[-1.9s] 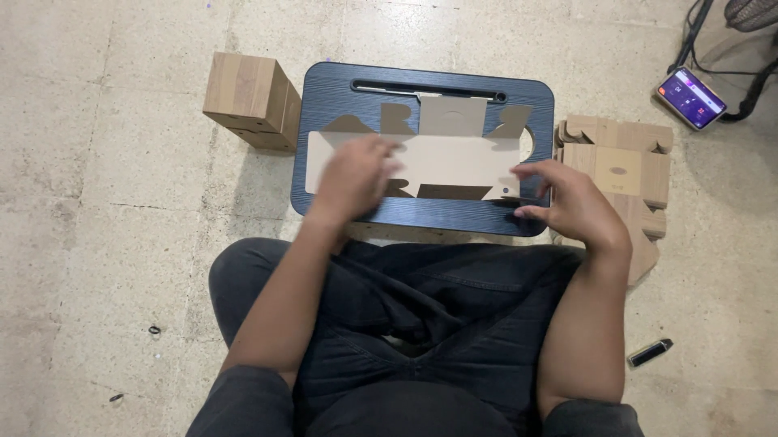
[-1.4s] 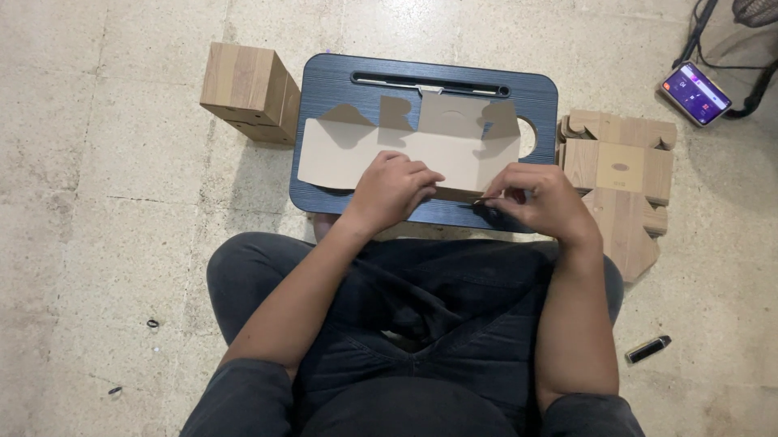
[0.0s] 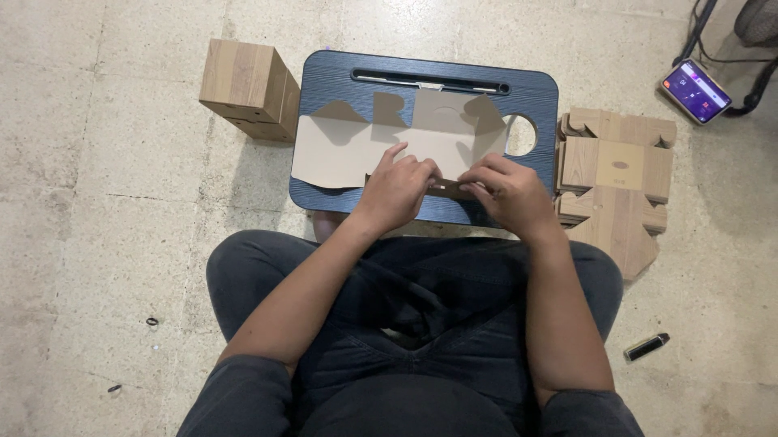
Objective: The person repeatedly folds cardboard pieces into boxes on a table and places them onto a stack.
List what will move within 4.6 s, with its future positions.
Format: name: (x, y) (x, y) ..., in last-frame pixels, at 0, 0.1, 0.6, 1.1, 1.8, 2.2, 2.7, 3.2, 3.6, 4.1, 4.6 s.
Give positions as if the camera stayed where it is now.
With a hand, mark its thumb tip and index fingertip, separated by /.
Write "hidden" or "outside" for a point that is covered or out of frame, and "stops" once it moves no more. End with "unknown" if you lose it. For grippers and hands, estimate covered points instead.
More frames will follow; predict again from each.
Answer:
left hand: (430, 181)/(433, 180) (430, 181)/(432, 181) (432, 183)/(432, 180) (434, 185)/(435, 180) (383, 188)/(389, 183) (418, 188)/(416, 177) (421, 184)/(414, 173) (433, 181)/(424, 179) (436, 182)/(434, 180) (433, 188)/(439, 187) (382, 139)/(386, 140)
right hand: (466, 185)/(462, 181) (463, 184)/(457, 181) (473, 187)/(458, 186) (468, 192)/(462, 192) (466, 189)/(466, 193) (466, 188)/(465, 191) (469, 190)/(465, 193) (470, 190)/(465, 193) (471, 191)/(462, 189) (463, 194)/(459, 189) (488, 174)/(463, 177)

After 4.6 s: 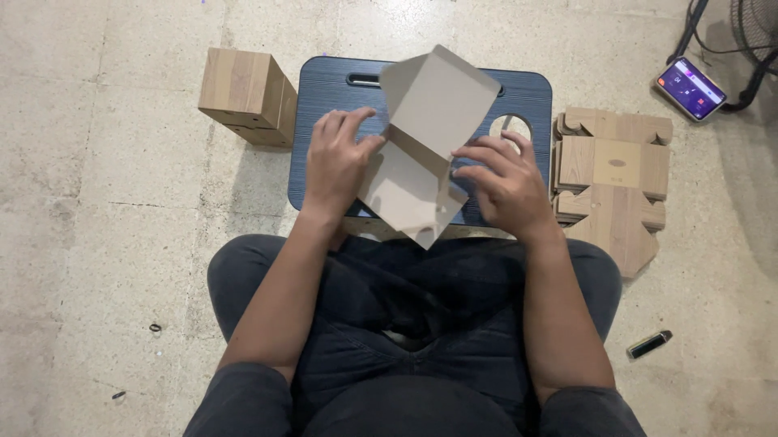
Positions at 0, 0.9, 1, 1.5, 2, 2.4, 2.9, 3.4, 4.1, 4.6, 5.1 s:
wood-patterned folding cardboard box: (419, 158) (433, 149) (434, 147) (434, 136) (437, 136) (440, 134) stops
left hand: (375, 142)/(379, 142) (376, 196)/(381, 197) (372, 197)/(376, 199) (383, 189)/(381, 186) (395, 170)/(385, 169) (407, 173)/(398, 174) (418, 182)/(411, 183) (416, 171)/(420, 165) (415, 166)/(421, 158) stops
right hand: (481, 174)/(455, 177) (441, 228)/(432, 197) (440, 219)/(433, 195) (437, 181)/(433, 180) (442, 180)/(440, 182) (446, 183)/(439, 180) (449, 184)/(440, 181) (491, 196)/(455, 181) (470, 183)/(451, 188) (457, 162)/(457, 166) (442, 160)/(429, 159)

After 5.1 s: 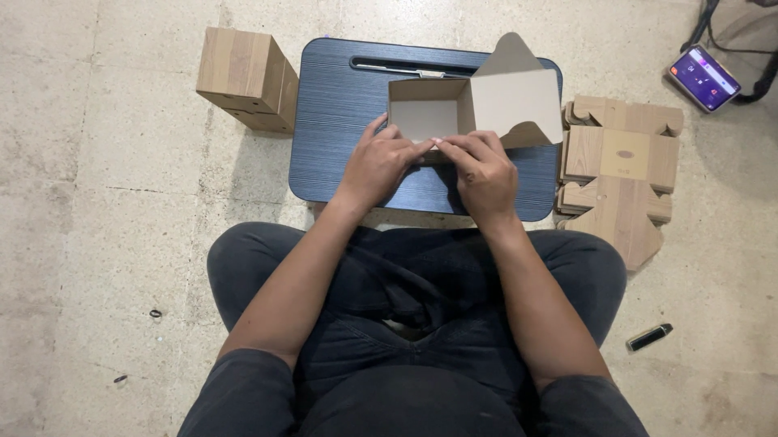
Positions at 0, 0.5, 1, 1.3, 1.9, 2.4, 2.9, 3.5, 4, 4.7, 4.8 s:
wood-patterned folding cardboard box: (450, 115) (448, 116) (449, 115) (460, 113) (423, 117) (451, 166) (453, 170) (457, 180) (456, 181) (456, 161) (451, 163)
left hand: (420, 159)/(433, 143) (421, 158)/(430, 142) (424, 158)/(423, 154) (445, 152)/(435, 107) (430, 157)/(367, 83) (439, 217)/(438, 120) (442, 219)/(444, 125) (447, 228)/(451, 136) (450, 218)/(451, 138) (449, 185)/(414, 100) (444, 174)/(417, 91)
right hand: (450, 147)/(437, 146) (447, 152)/(430, 149) (443, 158)/(436, 159) (452, 145)/(441, 141) (510, 133)/(533, 107) (504, 148)/(501, 145) (495, 153)/(495, 154) (485, 158)/(486, 150) (508, 179)/(479, 123) (451, 174)/(476, 101) (455, 172)/(474, 102)

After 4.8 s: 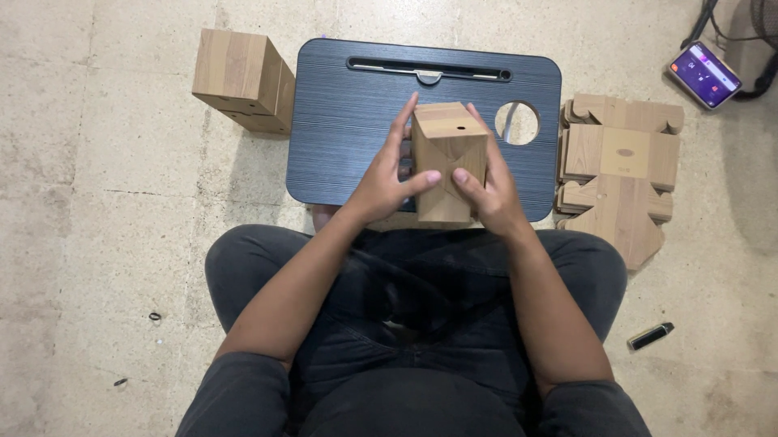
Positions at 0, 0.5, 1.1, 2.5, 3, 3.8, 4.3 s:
left hand: (442, 173)/(414, 89) (433, 178)/(423, 103) (421, 141)/(405, 101) (447, 187)/(407, 88) (438, 175)/(412, 94) (425, 166)/(406, 87) (433, 175)/(407, 97)
right hand: (453, 170)/(471, 100) (456, 178)/(466, 108) (456, 157)/(447, 148) (448, 180)/(470, 107) (462, 175)/(476, 108) (470, 173)/(478, 110) (481, 178)/(479, 113)

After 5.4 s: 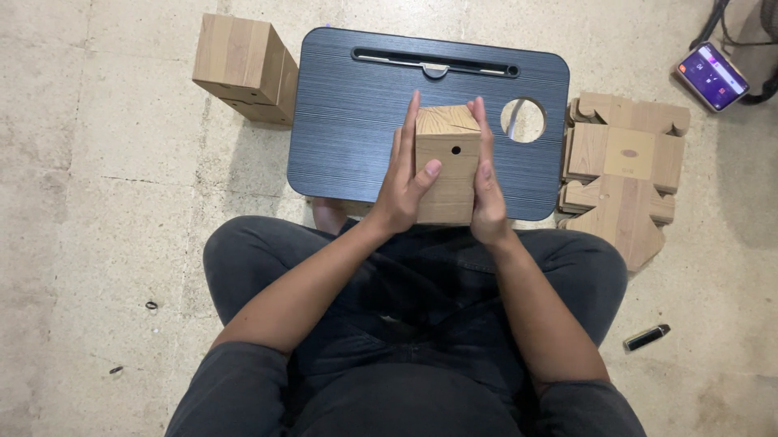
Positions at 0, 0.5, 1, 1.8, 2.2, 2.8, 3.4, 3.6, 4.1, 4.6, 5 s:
wood-patterned folding cardboard box: (446, 163) (444, 161) (438, 147) (339, 59) (186, 37) (209, 41) (218, 42) (216, 41) (217, 41) (239, 28) (239, 28)
left hand: (436, 165)/(410, 92) (435, 166)/(404, 91) (449, 176)/(398, 88) (359, 120)/(274, 44) (215, 78)/(107, 28) (234, 71)/(147, 36) (244, 76)/(160, 37) (242, 73)/(157, 36) (244, 73)/(156, 35) (322, 90)/(288, 48) (455, 219)/(465, 174)
right hand: (486, 163)/(479, 103) (472, 174)/(466, 107) (455, 171)/(476, 99) (437, 185)/(479, 123) (428, 203)/(452, 141) (426, 203)/(445, 142) (431, 204)/(446, 142) (430, 202)/(445, 142) (428, 204)/(442, 143) (456, 179)/(459, 134) (577, 90)/(587, 66)

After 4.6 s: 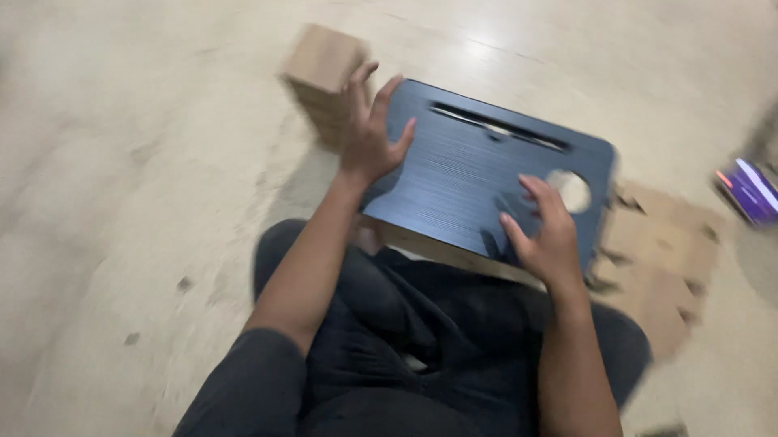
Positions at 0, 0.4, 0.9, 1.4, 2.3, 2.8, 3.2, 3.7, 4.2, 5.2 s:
flat die-cut cardboard sheet: (656, 265) (656, 265) (676, 262) (688, 278) (760, 243) (716, 153) (513, 177) (489, 177) stops
left hand: (415, 116)/(402, 78) (490, 258)/(510, 220) (505, 269)/(536, 236) (510, 270)/(546, 242) (513, 275)/(544, 242) (561, 229)/(571, 217) (520, 234)/(539, 202) (499, 220)/(505, 201) (517, 238)/(529, 207) (511, 219)/(519, 208)
right hand: (505, 217)/(519, 180) (626, 178)/(640, 160) (609, 236)/(662, 228) (636, 247)/(667, 248) (764, 257)/(772, 253) outside (528, 133)/(526, 121) (524, 230)/(519, 193) (519, 256)/(524, 226) (532, 236)/(567, 196)

